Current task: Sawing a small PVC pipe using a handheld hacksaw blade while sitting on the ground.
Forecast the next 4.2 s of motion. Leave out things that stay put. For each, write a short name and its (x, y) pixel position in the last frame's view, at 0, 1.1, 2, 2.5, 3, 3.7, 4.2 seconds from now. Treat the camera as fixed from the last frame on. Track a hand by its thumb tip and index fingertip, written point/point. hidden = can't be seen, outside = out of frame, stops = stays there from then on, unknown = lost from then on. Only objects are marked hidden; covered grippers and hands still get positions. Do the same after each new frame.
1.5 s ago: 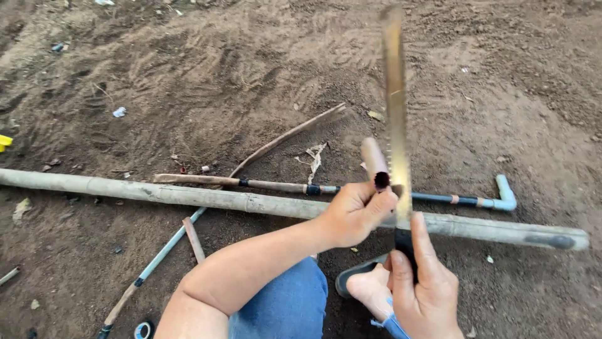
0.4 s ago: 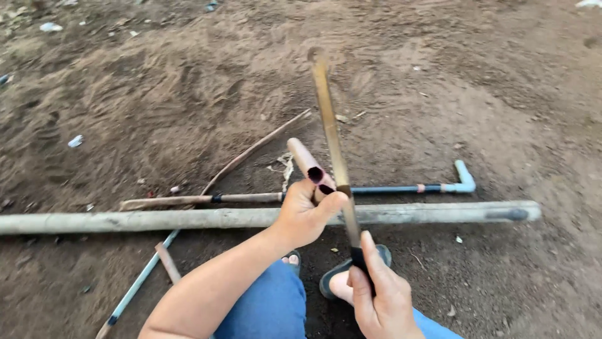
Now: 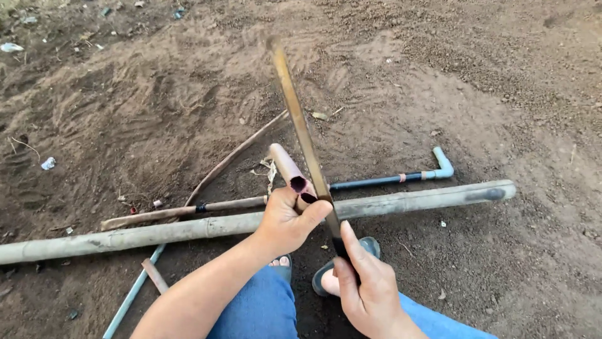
hacksaw blade with black taped handle: (310, 158) (318, 170) (331, 157) (305, 183) (319, 172) (335, 168) (334, 173)
short pinkish PVC pipe: (292, 174) (289, 178) (299, 181) (267, 182) (293, 183) (290, 173) (281, 173)
left hand: (321, 205)/(313, 208) (330, 218)/(317, 222) (320, 212)/(307, 213) (312, 211)/(303, 213) (329, 218)/(316, 225) (330, 205)/(317, 210) (326, 203)/(313, 206)
right hand: (339, 268)/(342, 231) (348, 283)/(352, 246) (349, 280)/(350, 247) (344, 286)/(345, 254) (348, 286)/(351, 251) (360, 278)/(364, 245) (360, 280)/(366, 247)

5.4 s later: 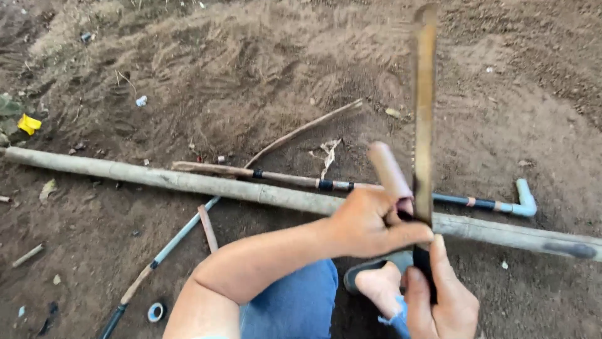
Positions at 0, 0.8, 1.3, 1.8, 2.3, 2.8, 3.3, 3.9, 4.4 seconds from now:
hacksaw blade with black taped handle: (423, 149) (422, 150) (402, 171) (397, 167) (414, 143) (396, 159) (407, 154) (404, 163) (411, 176)
short pinkish PVC pipe: (393, 181) (394, 179) (364, 177) (367, 168) (392, 190) (364, 172) (377, 178) (373, 172) (367, 180)
left hand: (414, 225)/(397, 223) (417, 235)/(394, 230) (402, 216)/(383, 218) (401, 215)/(384, 218) (410, 243)/(397, 232) (403, 226)/(384, 230) (402, 226)/(390, 229) (402, 215)/(384, 220) (407, 218)/(394, 226)
right hand: (414, 286)/(428, 250) (412, 283)/(429, 245) (399, 287)/(415, 253) (400, 285)/(415, 250) (406, 279)/(423, 242) (395, 286)/(412, 250) (398, 285)/(416, 249) (397, 292)/(413, 256) (408, 296)/(425, 259)

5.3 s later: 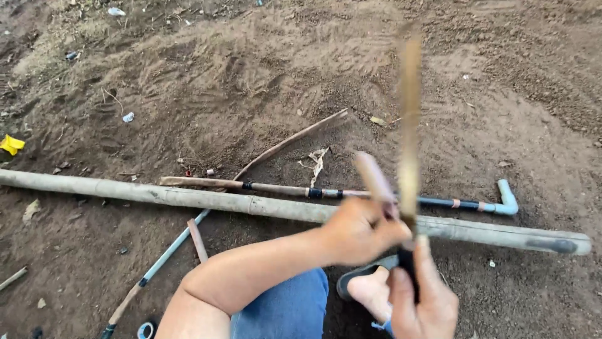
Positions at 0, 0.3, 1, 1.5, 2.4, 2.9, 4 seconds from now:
hacksaw blade with black taped handle: (409, 158) (394, 172) (387, 180) (419, 154) (390, 171) (383, 168) (394, 164)
short pinkish PVC pipe: (377, 184) (356, 174) (343, 181) (385, 191) (352, 171) (350, 171) (358, 179)
left hand: (393, 221)/(384, 225) (388, 211)/(380, 218) (383, 211)/(374, 219) (404, 229)/(395, 235) (392, 218)/(382, 227) (381, 212)/(375, 218) (380, 207)/(375, 218)
right hand: (396, 285)/(411, 249) (390, 286)/(407, 252) (391, 294)/(404, 259) (403, 283)/(419, 247) (397, 289)/(410, 253) (388, 291)/(401, 255) (394, 288)/(404, 254)

